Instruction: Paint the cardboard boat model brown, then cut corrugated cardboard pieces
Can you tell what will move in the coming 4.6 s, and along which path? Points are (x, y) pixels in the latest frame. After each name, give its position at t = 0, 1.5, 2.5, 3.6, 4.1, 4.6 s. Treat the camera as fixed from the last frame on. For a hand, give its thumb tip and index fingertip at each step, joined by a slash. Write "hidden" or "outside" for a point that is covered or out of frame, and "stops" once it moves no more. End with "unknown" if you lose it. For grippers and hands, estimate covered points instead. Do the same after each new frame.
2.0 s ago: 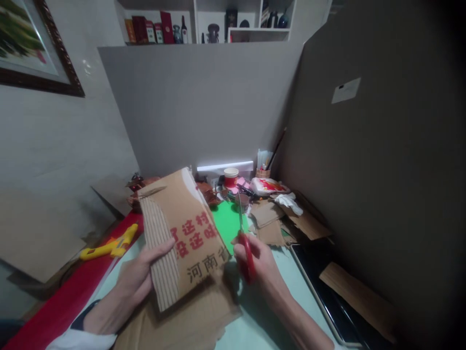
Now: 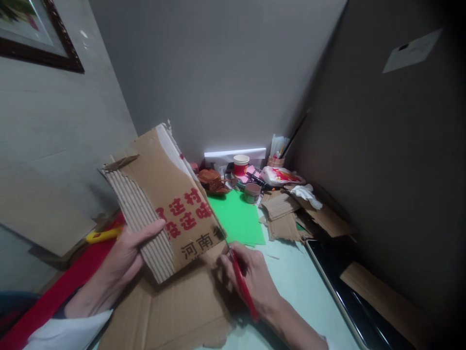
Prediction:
cardboard piece with red Chinese printing: (163, 203) (222, 179) (222, 182) (216, 190) stops
red-handled scissors: (236, 266) (266, 250) (259, 250) (258, 254) (255, 256) (253, 253)
left hand: (167, 226)/(163, 205) (247, 212)/(244, 211) (248, 218)/(243, 215) (246, 233)/(242, 248) (243, 233)/(241, 247) (243, 235)/(237, 249)
right hand: (220, 254)/(227, 269) (248, 225)/(246, 246) (244, 226)/(241, 239) (239, 234)/(242, 234) (239, 232)/(243, 234) (238, 233)/(248, 216)

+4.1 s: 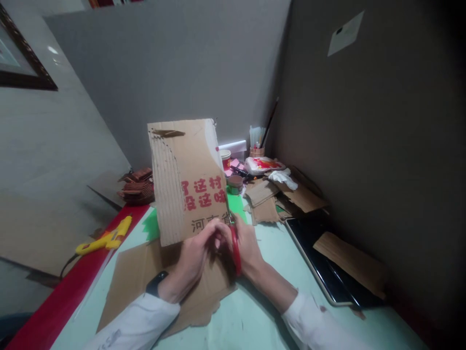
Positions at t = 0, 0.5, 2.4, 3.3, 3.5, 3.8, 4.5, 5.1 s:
left hand: (218, 220)/(219, 234) (218, 222)/(216, 237) (208, 219)/(206, 216) (208, 223)/(209, 221) (207, 224)/(208, 222) (207, 221)/(207, 219) (211, 224)/(211, 223) (215, 229)/(214, 225)
right hand: (217, 221)/(224, 223) (217, 222)/(227, 206) (206, 235)/(214, 232) (212, 230)/(221, 236) (212, 227)/(223, 237) (212, 223)/(221, 236) (215, 220)/(220, 234) (217, 221)/(223, 235)

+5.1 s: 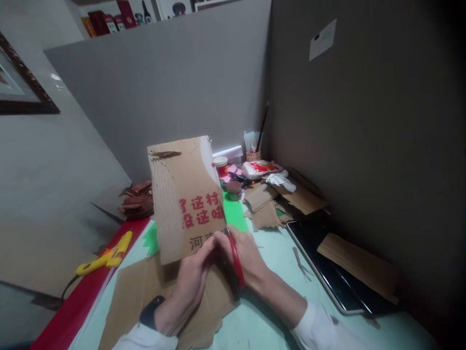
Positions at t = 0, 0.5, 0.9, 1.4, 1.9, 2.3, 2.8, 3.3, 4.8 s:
cardboard piece with red Chinese printing: (187, 198) (186, 198) (189, 201) (187, 206) (168, 233) (169, 244) (171, 243) (173, 245) (179, 254)
red-handled scissors: (234, 250) (232, 248) (233, 248) (233, 245) (228, 258) (225, 263) stops
left hand: (214, 239)/(214, 236) (214, 236)/(214, 233) (216, 237)/(217, 235) (218, 241)/(222, 256) (164, 237)/(168, 223) (166, 245)/(162, 227) (168, 242)/(162, 227) (168, 245)/(163, 227) (174, 249)/(166, 234)
right hand: (216, 231)/(223, 245) (216, 229)/(220, 242) (216, 228)/(222, 243) (215, 226)/(220, 245) (205, 247)/(219, 262) (198, 255)/(210, 263) (202, 249)/(218, 267) (199, 253)/(214, 261) (204, 247)/(215, 264)

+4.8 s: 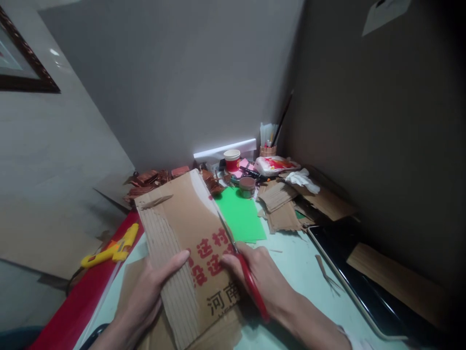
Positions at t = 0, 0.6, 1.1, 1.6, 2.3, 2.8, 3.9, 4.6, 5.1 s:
cardboard piece with red Chinese printing: (191, 254) (194, 255) (200, 261) (199, 260) (206, 271) (201, 270) (193, 345) (197, 280) (189, 196)
red-handled scissors: (243, 265) (246, 266) (248, 263) (245, 260) (251, 259) (244, 254) (235, 295) (264, 264) (257, 247)
left hand: (188, 250)/(176, 230) (191, 253)/(178, 230) (193, 256)/(182, 235) (193, 255)/(185, 233) (198, 265)/(191, 240) (199, 262)/(196, 236) (179, 250)/(182, 233) (140, 215)/(144, 211) (148, 220)/(143, 211)
right hand: (221, 250)/(231, 268) (217, 263)/(224, 264) (224, 249)/(224, 250) (219, 257)/(226, 250) (224, 250)/(227, 251) (224, 236)/(231, 258) (204, 295)/(226, 309) (234, 268)/(236, 261) (236, 254)/(238, 227)

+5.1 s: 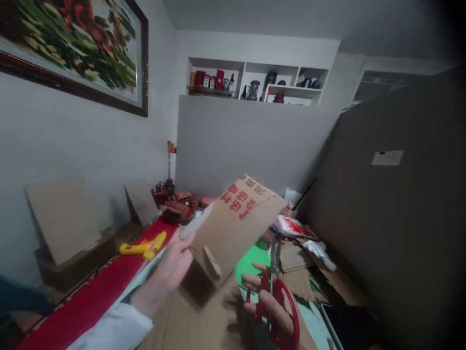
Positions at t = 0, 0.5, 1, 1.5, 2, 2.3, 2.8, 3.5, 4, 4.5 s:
cardboard piece with red Chinese printing: (229, 227) (263, 249) (261, 254) (225, 212) (217, 209) (205, 200) (220, 206) (228, 219) (248, 261) (241, 263)
red-handled scissors: (277, 292) (319, 287) (318, 285) (294, 294) (246, 312) (241, 319) (245, 321) (247, 328) outside outside
left hand: (198, 232)/(193, 224) (232, 276)/(225, 283) (237, 305)/(233, 307) (225, 260)/(221, 258) (221, 255)/(216, 255) (218, 250)/(209, 251) (229, 261)/(221, 256) (232, 275)/(230, 277) (241, 326)/(238, 329) (241, 336)/(230, 331)
right hand: (264, 287)/(259, 269) (295, 271)/(298, 260) (294, 272)/(295, 257) (274, 279)/(272, 269) (225, 319)/(234, 319) (219, 330)/(229, 321) (222, 322)/(232, 324) (225, 314)/(227, 323) outside outside

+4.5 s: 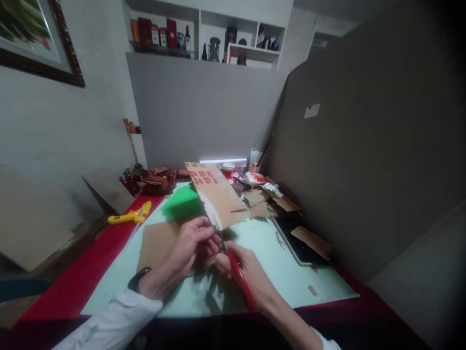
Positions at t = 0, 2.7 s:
red-handled scissors: (233, 262) (257, 199)
right hand: (214, 252)/(220, 266) (248, 193)/(247, 192)

